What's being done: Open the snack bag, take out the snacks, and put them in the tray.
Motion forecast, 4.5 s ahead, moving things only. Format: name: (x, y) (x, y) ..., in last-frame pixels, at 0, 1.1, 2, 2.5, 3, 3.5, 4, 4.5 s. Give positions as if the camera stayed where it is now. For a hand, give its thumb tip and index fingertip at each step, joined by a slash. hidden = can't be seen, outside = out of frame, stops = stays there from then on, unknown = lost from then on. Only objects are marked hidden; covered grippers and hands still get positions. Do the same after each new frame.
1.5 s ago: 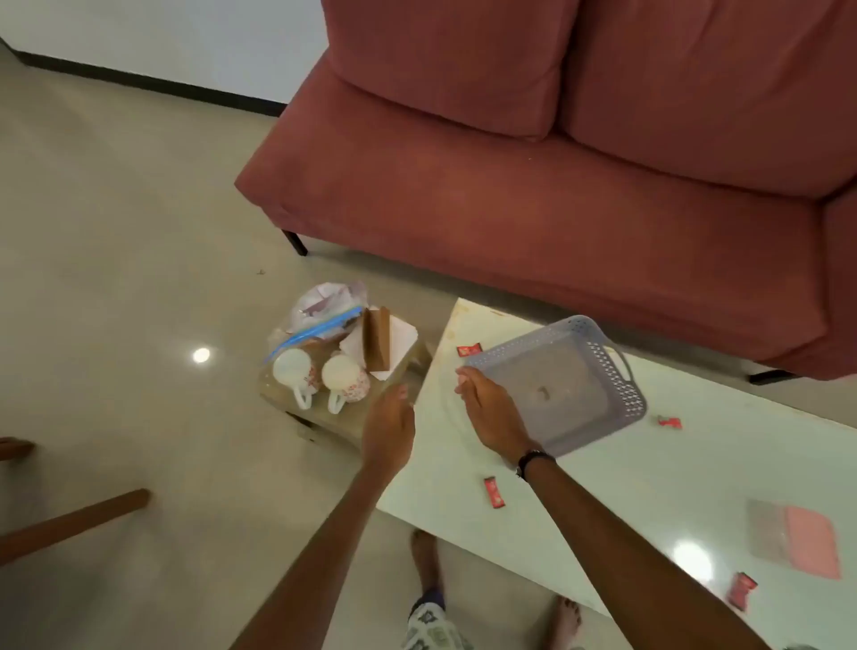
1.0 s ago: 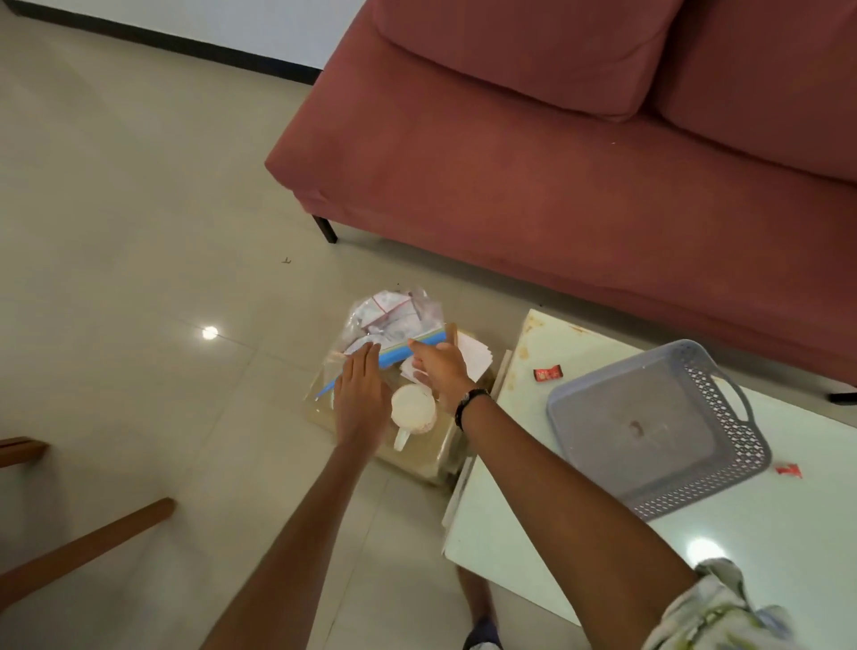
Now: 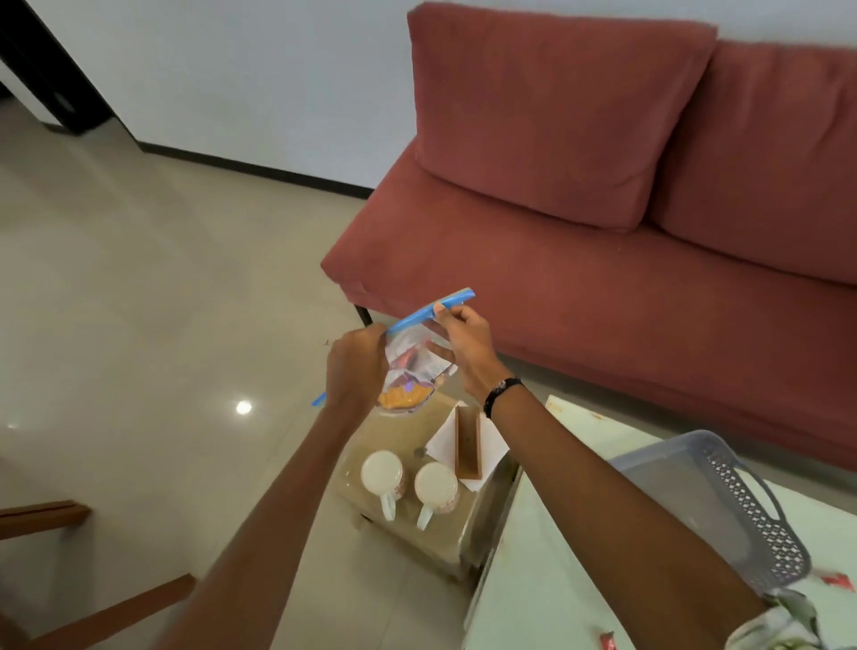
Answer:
clear zip bag with blue seal: (408, 359) outside outside outside outside outside outside outside
left hand: (376, 336)/(381, 342) outside outside outside outside outside outside outside
right hand: (436, 308)/(432, 313) outside outside outside outside outside outside outside

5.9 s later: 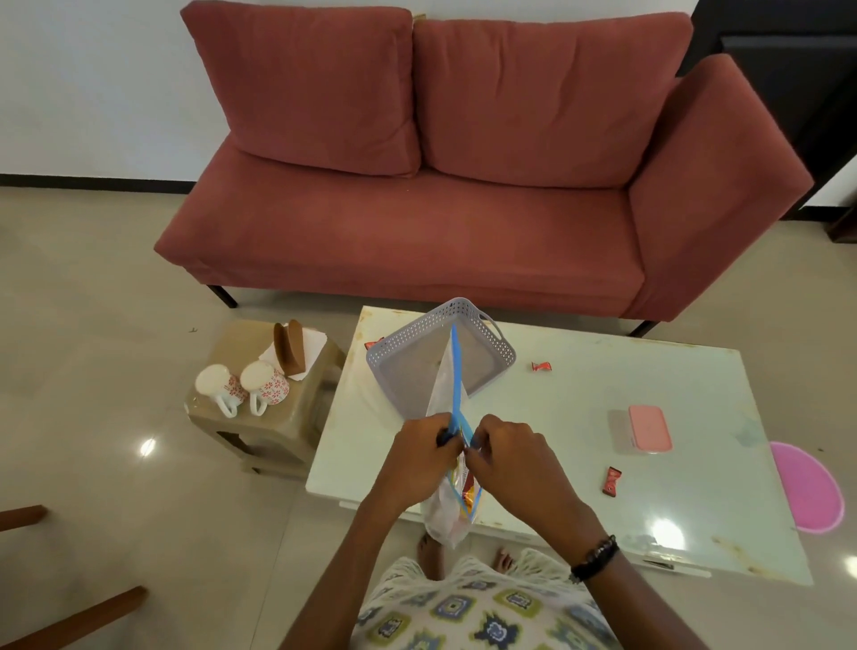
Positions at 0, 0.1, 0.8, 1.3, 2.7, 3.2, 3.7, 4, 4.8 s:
clear zip bag with blue seal: (454, 442) (455, 437) (444, 438) (448, 448) (437, 459) (463, 472) (452, 470) (448, 465) (426, 310)
red and yellow snack packet: hidden hidden hidden hidden hidden (460, 493) (455, 485) (468, 416) (491, 255)
left hand: (457, 431)/(448, 442) (456, 437)/(450, 448) (453, 437)/(432, 456) (435, 409)/(431, 420) (397, 426)/(395, 453) (409, 438)/(408, 456) (405, 430)/(405, 453) (400, 407)/(404, 431) (385, 311)/(390, 320)
right hand: (470, 440)/(478, 442) (470, 438)/(477, 441) (454, 400)/(455, 404) (456, 406)/(458, 415) (487, 401)/(478, 395) (468, 465)/(453, 456) (454, 461)/(451, 457) (475, 371)/(485, 378) (512, 220)/(513, 222)

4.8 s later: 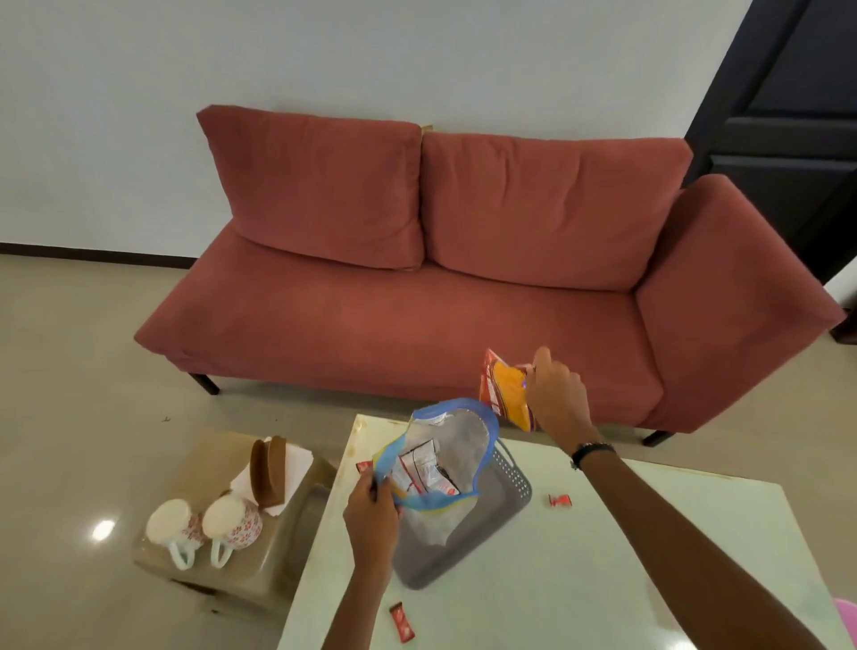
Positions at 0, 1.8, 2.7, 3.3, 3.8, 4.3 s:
clear zip bag with blue seal: (437, 472) (437, 483) (409, 502) (420, 488) (424, 489) (427, 485)
red and yellow snack packet: (509, 391) (472, 442) stops
red and yellow snack packet: hidden hidden hidden (501, 432) (504, 482) (497, 485)
left hand: (386, 476)/(391, 483) (392, 491)/(399, 499) (377, 507)/(377, 521) (382, 493)/(386, 509) (381, 494)/(390, 503) (384, 493)/(392, 505)
right hand: (539, 368)/(539, 369) (484, 439)/(483, 439) (420, 477)/(416, 477) (518, 439)/(502, 435) (514, 477)/(514, 482) (481, 444)/(485, 442)

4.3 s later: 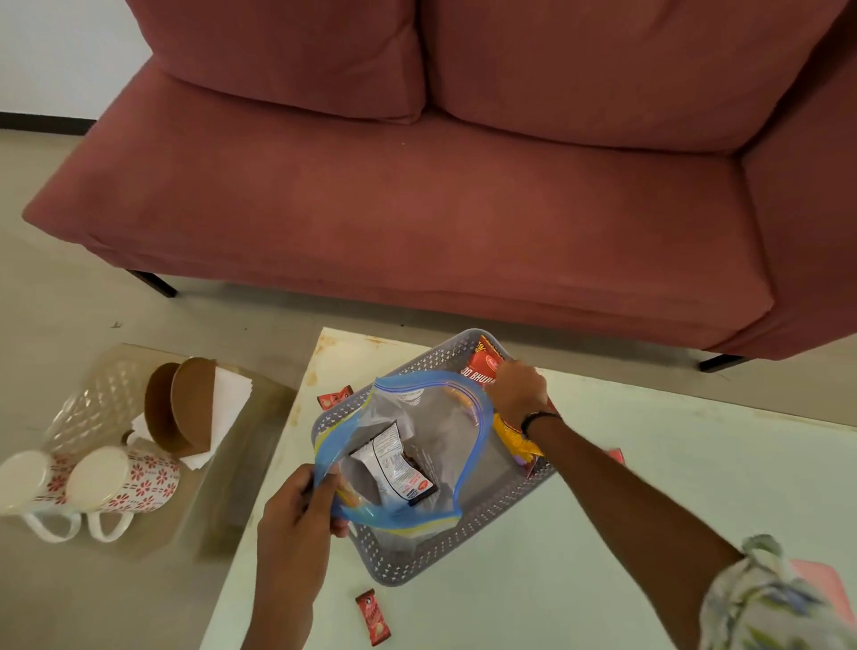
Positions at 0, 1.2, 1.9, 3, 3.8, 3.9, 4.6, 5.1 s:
clear zip bag with blue seal: (404, 456) (384, 478) (371, 522) (342, 490) (340, 492) (343, 492) (366, 488) (370, 474)
red and yellow snack packet: (518, 436) (537, 426) stops
salted peanuts packet: (395, 468) (376, 480) (367, 493) (493, 432) (469, 463) (470, 466) (478, 418) (480, 418)
left hand: (328, 470)/(340, 493) (317, 489)/(323, 521) (290, 516)/(295, 547) (275, 518)/(289, 540) (273, 510)/(291, 533) (276, 510)/(294, 533) (298, 504)/(313, 530) (302, 508)/(320, 534)
right hand: (499, 379)/(504, 374) (380, 454)/(382, 462) (378, 490)/(371, 476) (503, 458)/(494, 434) (467, 479)/(458, 423) (468, 482)/(461, 431) (485, 404)/(509, 400) (459, 449)/(459, 428)

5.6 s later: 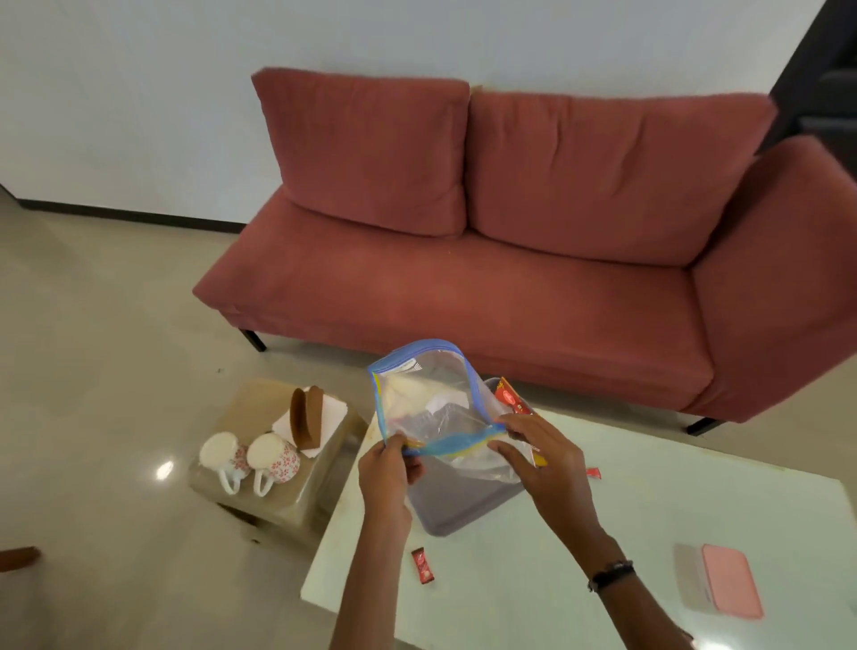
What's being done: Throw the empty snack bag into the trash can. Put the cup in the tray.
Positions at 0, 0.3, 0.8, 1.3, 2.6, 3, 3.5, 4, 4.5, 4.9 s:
clear zip bag with blue seal: (439, 409) (432, 424) (461, 479) (490, 512) outside outside outside outside outside hidden
left hand: (403, 437)/(411, 441) (320, 415)/(336, 410) (341, 405)/(348, 383) (385, 401)/(392, 401) outside outside outside outside (658, 541)/(669, 536) (465, 499)/(472, 497)
right hand: (494, 447)/(498, 423) (508, 404)/(508, 397) (567, 335)/(561, 337) (640, 402)/(633, 410) outside outside outside outside (696, 535)/(683, 525) (503, 482)/(493, 472)

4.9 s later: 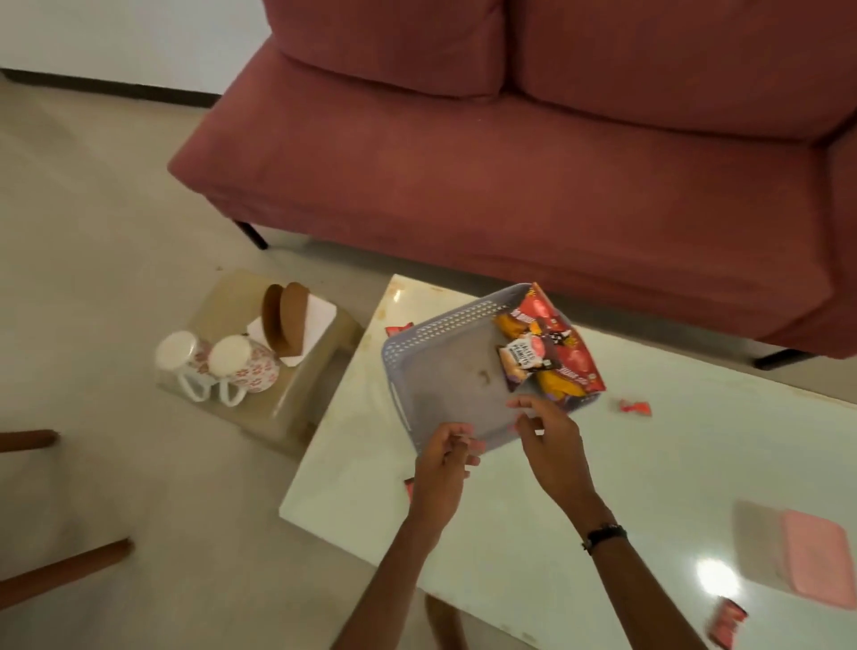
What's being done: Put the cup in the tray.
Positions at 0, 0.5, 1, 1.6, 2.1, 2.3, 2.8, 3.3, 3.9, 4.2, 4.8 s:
white mug with red flowers: (185, 355) (185, 355) (185, 355) (189, 359) (199, 391) (261, 389) (419, 354) stops
white mug with red flowers: (242, 363) (242, 363) (242, 363) (238, 363) (255, 387) (313, 388) (484, 386) (469, 378) (427, 398) (434, 406) (429, 392)
left hand: (466, 438)/(476, 436) (326, 418)/(338, 409) (186, 409)/(193, 401) (193, 379)/(202, 387) (209, 417)/(216, 421) (264, 423)/(269, 432) (421, 385)/(427, 387) (416, 383)/(421, 382) (411, 400)/(412, 395) (416, 407)/(413, 391) (327, 385)/(332, 372)
right hand: (521, 418)/(508, 404) (387, 397)/(369, 395) (227, 411)/(224, 399) (214, 390)/(217, 408) (242, 421)/(240, 437) (295, 425)/(295, 446) (466, 423)/(465, 436) (461, 414)/(458, 422) (439, 431)/(440, 438) (442, 440)/(447, 434) (385, 362)/(386, 369)

